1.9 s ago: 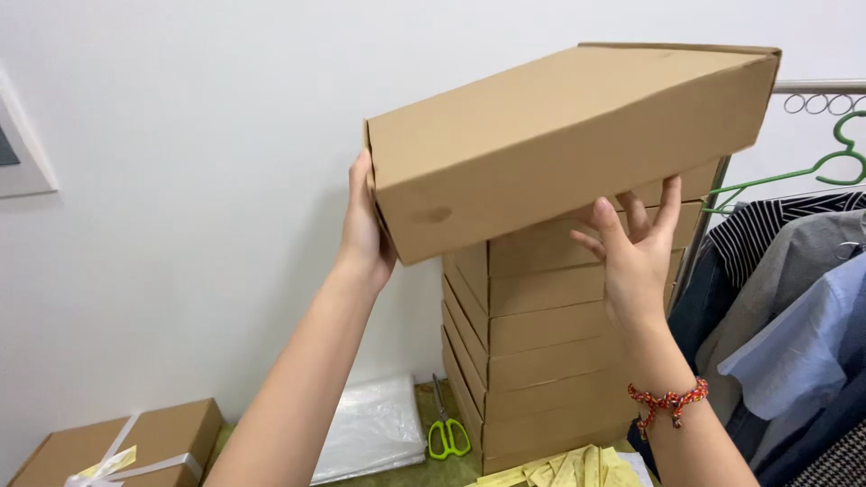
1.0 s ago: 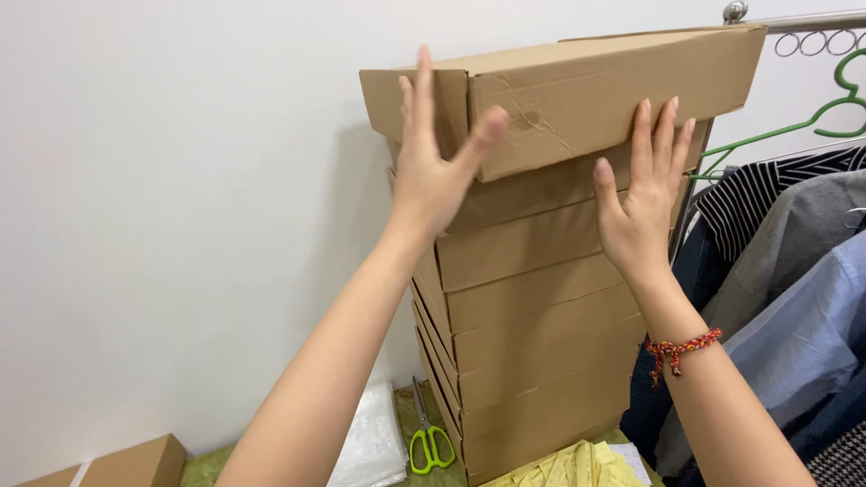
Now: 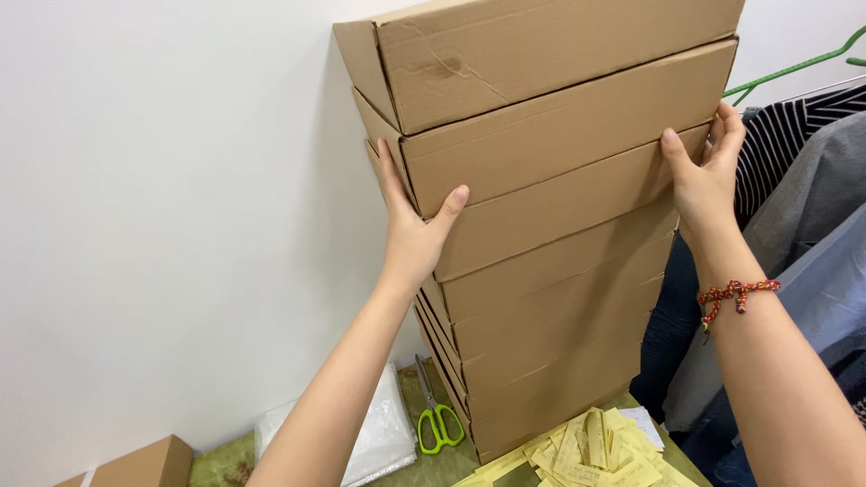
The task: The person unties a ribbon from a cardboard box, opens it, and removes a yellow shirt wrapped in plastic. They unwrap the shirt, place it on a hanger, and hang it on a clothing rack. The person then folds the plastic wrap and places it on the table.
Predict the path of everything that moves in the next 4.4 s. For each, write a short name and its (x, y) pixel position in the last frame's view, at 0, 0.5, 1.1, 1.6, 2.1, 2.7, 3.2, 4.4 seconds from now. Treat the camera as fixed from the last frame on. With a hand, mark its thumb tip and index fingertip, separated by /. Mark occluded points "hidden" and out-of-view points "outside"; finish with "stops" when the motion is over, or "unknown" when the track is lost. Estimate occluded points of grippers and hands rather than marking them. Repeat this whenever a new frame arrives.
brown cardboard box: (133, 468) (133, 468) (133, 468) (133, 468) (133, 468) outside outside outside
left hand: (461, 187)/(379, 141) (477, 268)/(395, 215) outside outside outside outside outside outside
right hand: (669, 133)/(716, 100) (565, 253)/(608, 221) (451, 431)/(490, 390) outside outside outside outside outside

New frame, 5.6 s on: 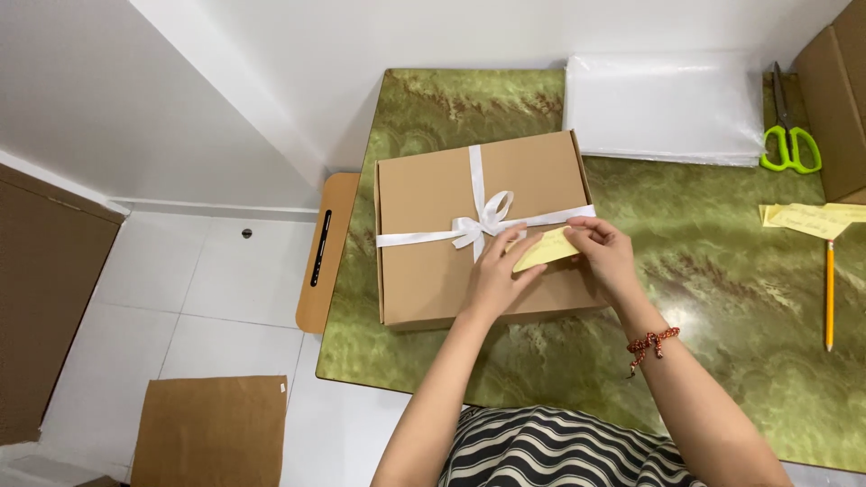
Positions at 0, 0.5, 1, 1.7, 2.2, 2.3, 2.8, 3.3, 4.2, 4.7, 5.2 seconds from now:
yellow paper note: (545, 248) (530, 243) (537, 245) (539, 250) (537, 247) (538, 249) (555, 258) (704, 273) outside outside outside
left hand: (544, 269)/(540, 238) (520, 247)/(519, 239) (525, 254)/(526, 240) (525, 251)/(524, 243) (527, 251)/(525, 240) (527, 251)/(525, 240) (549, 257)/(548, 245) (712, 267)/(704, 261) outside outside/(845, 309) (702, 318)/(702, 312)
right hand: (565, 232)/(570, 221) (550, 236)/(552, 232) (576, 220)/(556, 234) (553, 241)/(554, 239) (550, 249)/(550, 237) (550, 247)/(549, 236) (559, 262)/(552, 251) (721, 277)/(719, 270) outside outside (852, 381)/outside

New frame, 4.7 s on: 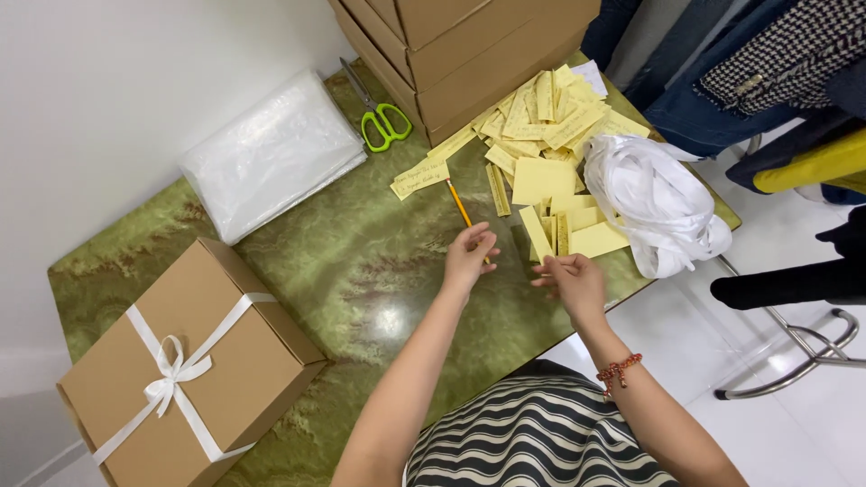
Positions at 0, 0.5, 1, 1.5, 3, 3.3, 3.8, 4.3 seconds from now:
white ribbon: (172, 377) (172, 377) (172, 377) (172, 377) (135, 412) (151, 407) (161, 388) (169, 385)
left hand: (493, 235)/(486, 226) (390, 316)/(396, 306) (255, 413)/(258, 402) (180, 455)/(172, 439) (128, 480)/(100, 476) (162, 453)/(123, 456) (172, 428)/(133, 425) (178, 429)/(181, 425)
right hand: (544, 257)/(547, 262) (517, 278)/(536, 263) (319, 346)/(322, 342) (208, 409)/(192, 391) (180, 393)/(188, 385) (186, 397)/(188, 388) (231, 312)/(213, 280) (204, 429)/(214, 414)

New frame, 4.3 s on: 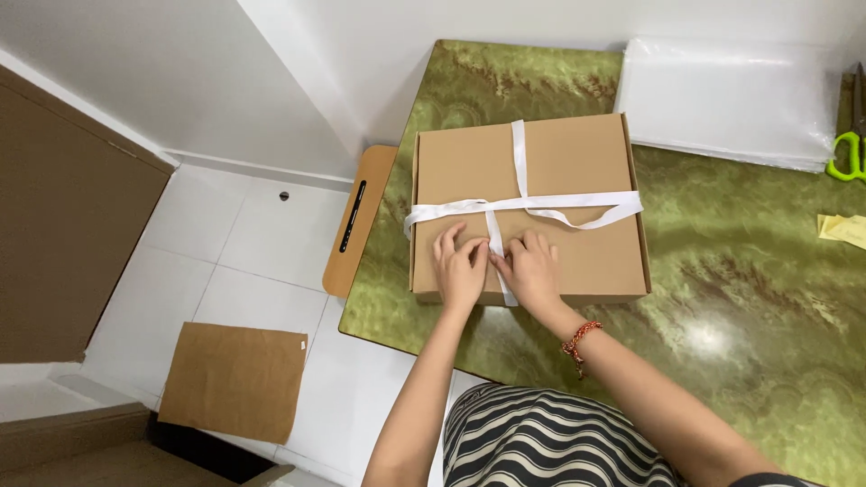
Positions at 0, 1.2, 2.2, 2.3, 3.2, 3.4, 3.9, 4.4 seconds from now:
brown cardboard box: (528, 208) (528, 208) (528, 208) (544, 200) (520, 223) (521, 223) (527, 231) (526, 229)
white ribbon: (503, 207) (532, 212) (549, 188) (549, 188) (534, 217) (538, 214) (518, 229) (541, 240)
left hand: (486, 244)/(485, 242) (428, 189)/(453, 188) (508, 237)/(500, 208) (508, 239)/(500, 209) (526, 184)/(518, 184) (534, 181)/(526, 179) (373, 136)/(369, 128) (413, 268)/(413, 270)
right hand: (492, 260)/(506, 256) (626, 247)/(621, 244) (678, 196)/(685, 182) (653, 193)/(664, 189) (650, 238)/(649, 234) stops

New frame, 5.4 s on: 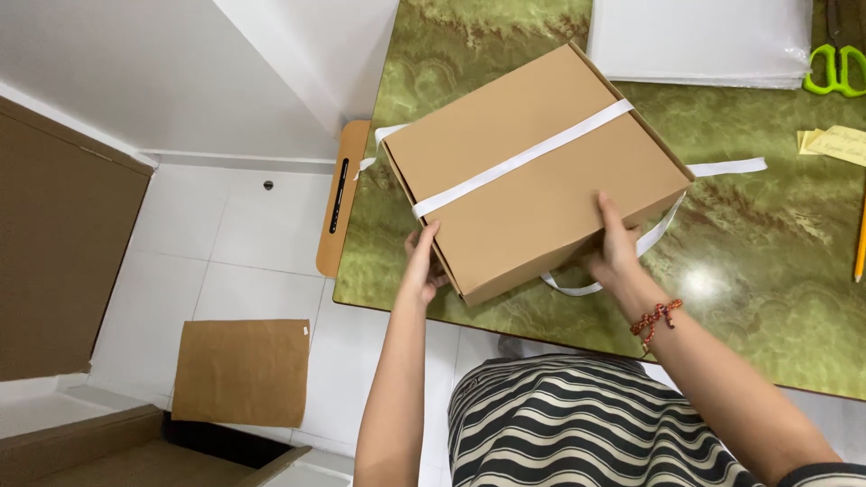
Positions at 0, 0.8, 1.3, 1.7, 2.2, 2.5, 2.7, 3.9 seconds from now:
brown cardboard box: (534, 173) (535, 209) (568, 230) (632, 213) (711, 137) (726, 155) (702, 159) (525, 243)
white ribbon: (525, 157) (508, 187) (383, 190) (388, 181) (473, 190) (472, 202) (459, 227) outside
left hand: (439, 220)/(419, 232) (516, 182)/(498, 176) (371, 161)/(368, 160) (349, 167)/(336, 155) (536, 217)/(504, 208) (495, 240)/(485, 232) (475, 260)/(468, 258) (450, 437)/(439, 433)
right hand: (595, 183)/(625, 211) (609, 180)/(623, 187) (664, 201)/(643, 196) (742, 189)/(720, 187) (812, 173)/(803, 165) (797, 207)/(786, 205) (742, 216)/(734, 219) (569, 294)/(573, 298)

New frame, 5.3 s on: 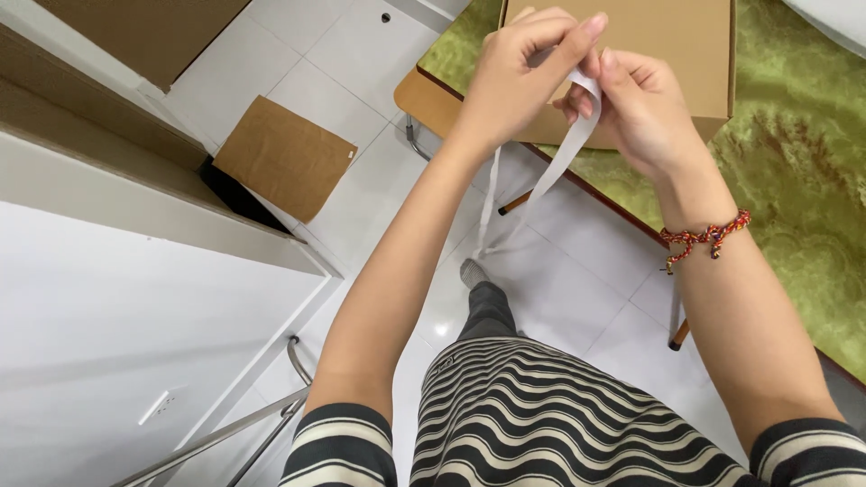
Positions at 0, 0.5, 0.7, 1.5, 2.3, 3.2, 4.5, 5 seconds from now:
white ribbon: (568, 135) (599, 110) (607, 108) (561, 163) (561, 169) (545, 176) outside outside
left hand: (599, 26)/(586, 81) (589, 33)/(596, 85) (563, 54)/(590, 81) (588, 91)/(619, 93) (487, 136)/(530, 139) (581, 119)/(614, 115) outside outside
right hand: (605, 57)/(593, 92) (609, 88)/(591, 107) (620, 81)/(599, 94) (590, 181)/(534, 200) (570, 169)/(545, 144) (545, 159)/(503, 187) outside/(864, 409) outside

